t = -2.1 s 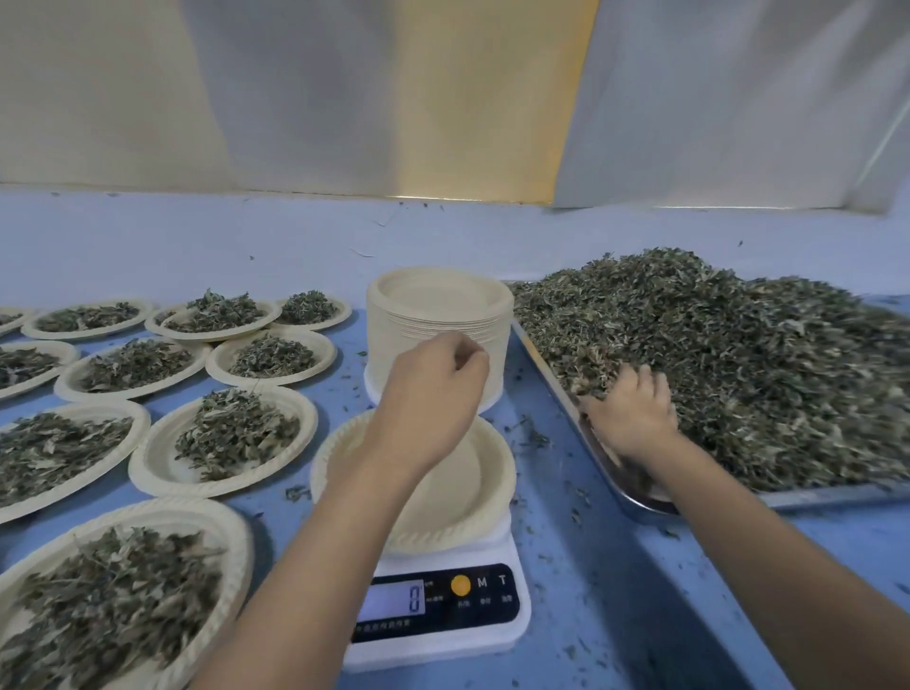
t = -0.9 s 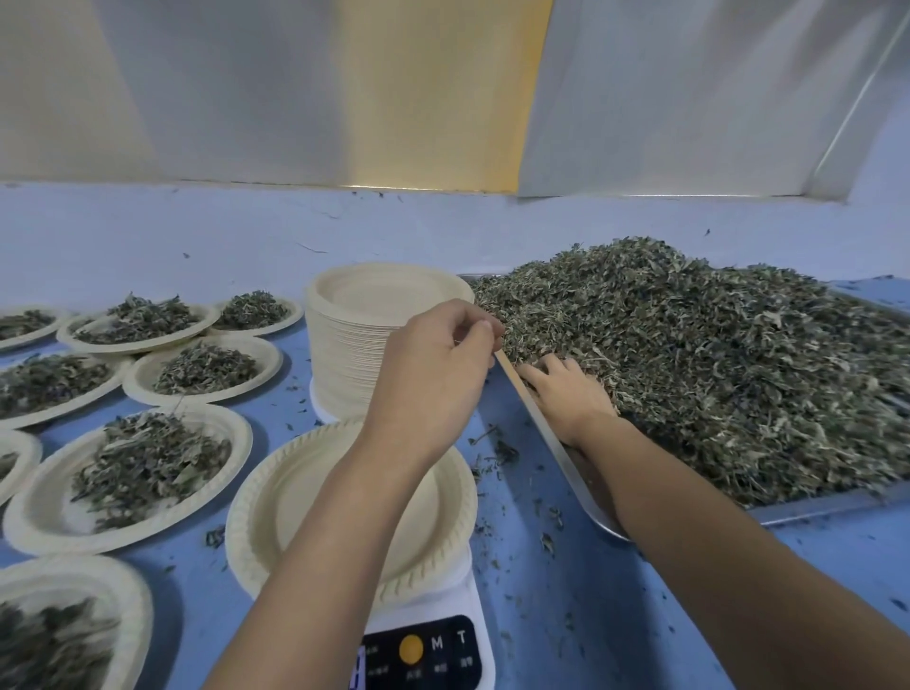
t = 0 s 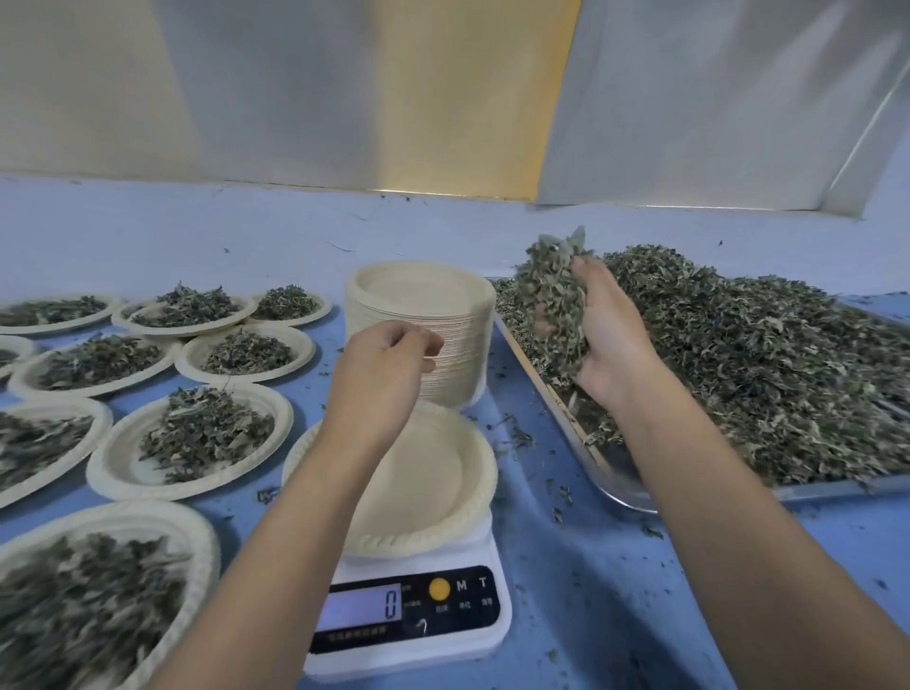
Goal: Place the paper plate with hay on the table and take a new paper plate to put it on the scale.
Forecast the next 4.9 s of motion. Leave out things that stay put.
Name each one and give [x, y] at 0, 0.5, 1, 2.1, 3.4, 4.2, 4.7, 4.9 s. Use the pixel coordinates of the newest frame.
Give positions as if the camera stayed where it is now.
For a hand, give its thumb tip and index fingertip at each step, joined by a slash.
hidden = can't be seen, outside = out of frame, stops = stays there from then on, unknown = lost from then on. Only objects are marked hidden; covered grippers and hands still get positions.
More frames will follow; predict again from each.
handful of dried hay: [552, 302] [364, 382] [377, 395] [380, 467] [389, 472] stops
left hand: [418, 332]/[448, 341] [331, 298]/[369, 331] [352, 336]/[373, 358] [303, 318]/[330, 333] [362, 316]/[396, 328] [345, 316]/[381, 328] [353, 328]/[386, 339] [354, 329]/[387, 339]
right hand: [574, 262]/[546, 253] [365, 347]/[358, 359] [350, 396]/[353, 368] [357, 393]/[341, 411] [372, 367]/[360, 328] [395, 346]/[382, 361] [386, 343]/[369, 354] [384, 347]/[370, 356]

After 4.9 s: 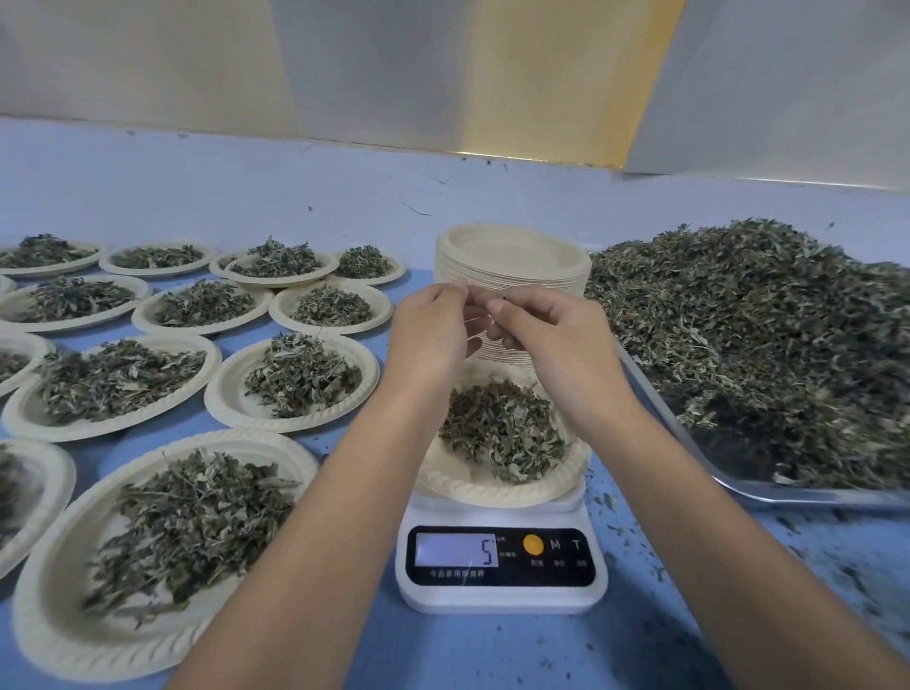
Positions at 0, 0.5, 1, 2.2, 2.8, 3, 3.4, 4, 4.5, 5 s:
handful of dried hay: hidden hidden hidden hidden hidden hidden hidden [676, 370] [633, 285] [490, 285]
left hand: [458, 284]/[493, 296] [470, 291]/[490, 292] [464, 262]/[499, 289] [618, 291]/[651, 294] [628, 274]/[668, 276] [615, 273]/[657, 277] [582, 264]/[622, 267] [564, 286]/[601, 287] [566, 286]/[597, 296] [435, 254]/[508, 255]
right hand: [489, 304]/[476, 312] [490, 307]/[473, 308] [507, 313]/[480, 308] [630, 374]/[662, 347] [623, 356]/[640, 323] [623, 358]/[632, 346] [627, 357]/[629, 343] [704, 317]/[696, 329] [650, 257]/[629, 236] [500, 245]/[501, 269]

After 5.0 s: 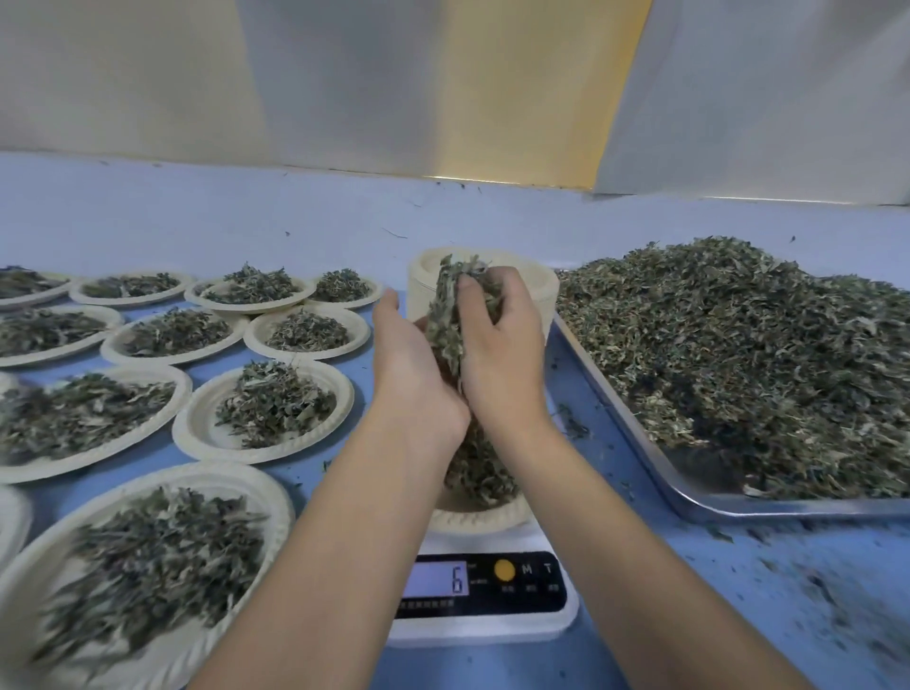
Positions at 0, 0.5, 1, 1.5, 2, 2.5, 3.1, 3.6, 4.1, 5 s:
handful of dried hay: [455, 310] [432, 324] [406, 332] [403, 331] [405, 333] [402, 333] [417, 353] [391, 339] [383, 340] [420, 341]
left hand: [400, 281]/[472, 280] [424, 291]/[448, 300] [392, 282]/[413, 294] [382, 279]/[407, 294] [381, 284]/[406, 297] [380, 285]/[405, 298] [411, 303]/[426, 315] [384, 301]/[397, 315] [379, 303]/[390, 314] [421, 302]/[432, 308]
right hand: [463, 271]/[462, 295] [438, 286]/[429, 305] [479, 289]/[458, 309] [441, 329]/[435, 348] [439, 334]/[432, 350] [442, 333]/[431, 344] [400, 351]/[396, 321] [450, 329]/[428, 305] [464, 330]/[438, 309] [440, 327]/[416, 306]

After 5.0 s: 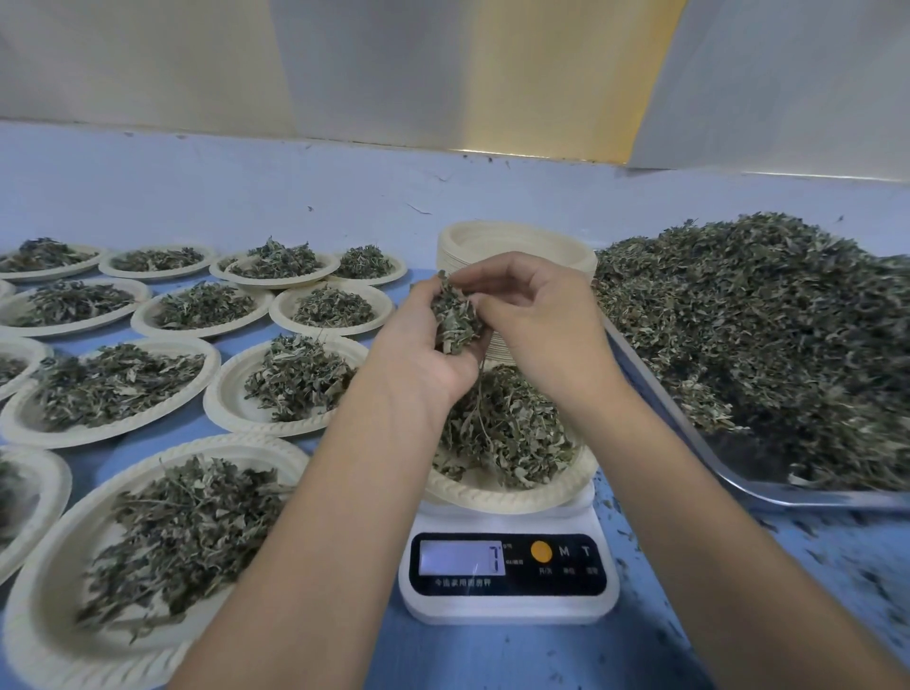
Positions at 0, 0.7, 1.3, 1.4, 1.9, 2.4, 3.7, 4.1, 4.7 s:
beige paper plate: [499, 437] [499, 437] [499, 437] [499, 437] [499, 437] [499, 437] [495, 435] [462, 423] [296, 330]
handful of dried hay: [505, 427] [505, 427] [505, 427] [505, 427] [505, 427] [505, 427] [495, 426] [462, 412] [290, 323]
handful of dried hay: [454, 316] [546, 292] [737, 371] [740, 380] [730, 397] hidden hidden hidden hidden
left hand: [456, 275]/[469, 281] [554, 251]/[570, 250] [741, 314]/[740, 324] [756, 321]/[759, 327] [720, 304]/[764, 309] [720, 333]/[749, 322] [410, 335]/[425, 322] [397, 371]/[401, 349] [229, 312]/[235, 288]
right hand: [477, 301]/[454, 278] [554, 256]/[535, 247] [749, 344]/[733, 346] [749, 354]/[736, 355] [775, 344]/[748, 317] [726, 344]/[719, 309] [560, 362]/[531, 344] [535, 348]/[507, 325] [383, 306]/[377, 317]

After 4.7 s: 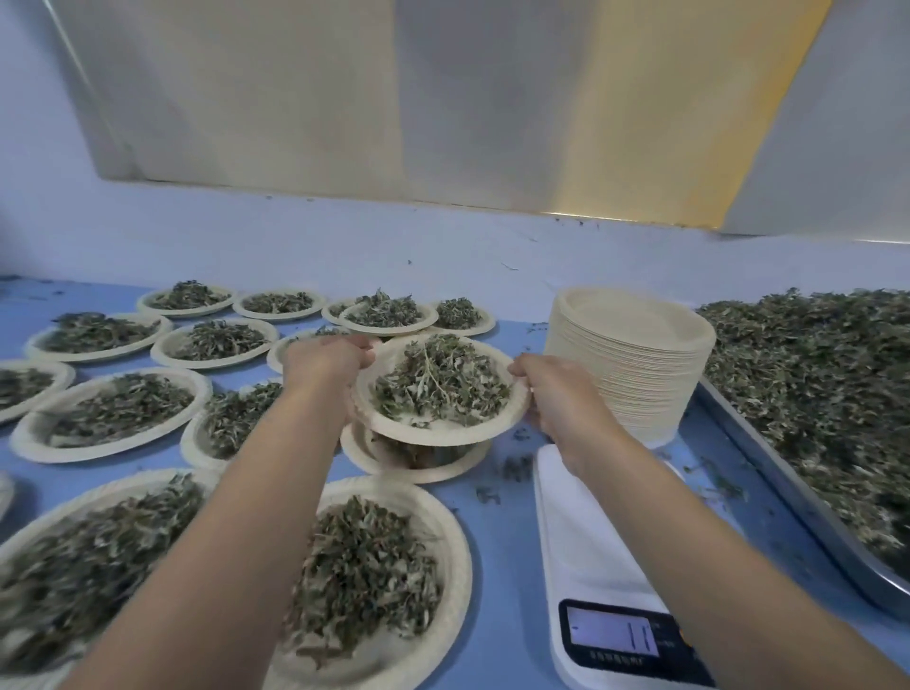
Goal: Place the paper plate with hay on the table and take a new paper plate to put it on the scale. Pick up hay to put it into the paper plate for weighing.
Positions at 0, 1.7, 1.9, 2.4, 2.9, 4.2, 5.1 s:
beige paper plate: [439, 387] [360, 366] stops
beige paper plate: [633, 320] [633, 320] [633, 320] [633, 320] [638, 317] [629, 322] [631, 493]
handful of dried hay: [439, 381] [359, 360] [373, 362] stops
left hand: [368, 363]/[374, 342] [297, 314]/[299, 317] [350, 309]/[367, 302] [498, 310]/[522, 300] [516, 348]/[538, 327] [536, 348]/[547, 355] [529, 422]/[529, 453]
right hand: [511, 368]/[507, 379] [431, 345]/[425, 354] [445, 339]/[445, 363] [587, 304]/[568, 298] [620, 328]/[606, 329] [589, 382]/[583, 371] [705, 436]/[687, 449]

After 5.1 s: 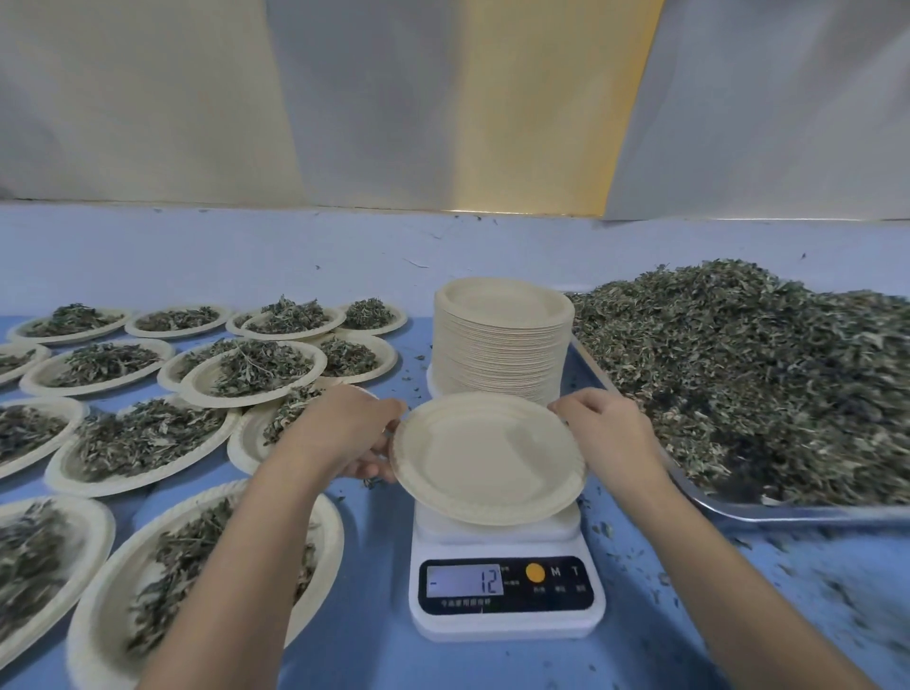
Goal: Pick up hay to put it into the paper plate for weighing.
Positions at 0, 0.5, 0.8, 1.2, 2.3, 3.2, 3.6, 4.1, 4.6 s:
small clump of dried hay: hidden hidden hidden hidden [646, 404] [490, 459] [518, 475] stops
left hand: [401, 405]/[404, 434] [401, 413]/[403, 448] [397, 416]/[392, 449] [509, 367]/[518, 387] [588, 326]/[620, 341] [467, 279]/[501, 280] [524, 300]/[556, 309] [610, 300]/[606, 323] [602, 295]/[602, 317]
right hand: [558, 398]/[546, 413] [557, 410]/[559, 443] [562, 415]/[565, 451] [636, 389]/[625, 375] [639, 400]/[649, 408] [464, 380]/[501, 426] [591, 333]/[583, 371] [620, 369]/[622, 330] [601, 358]/[609, 363]

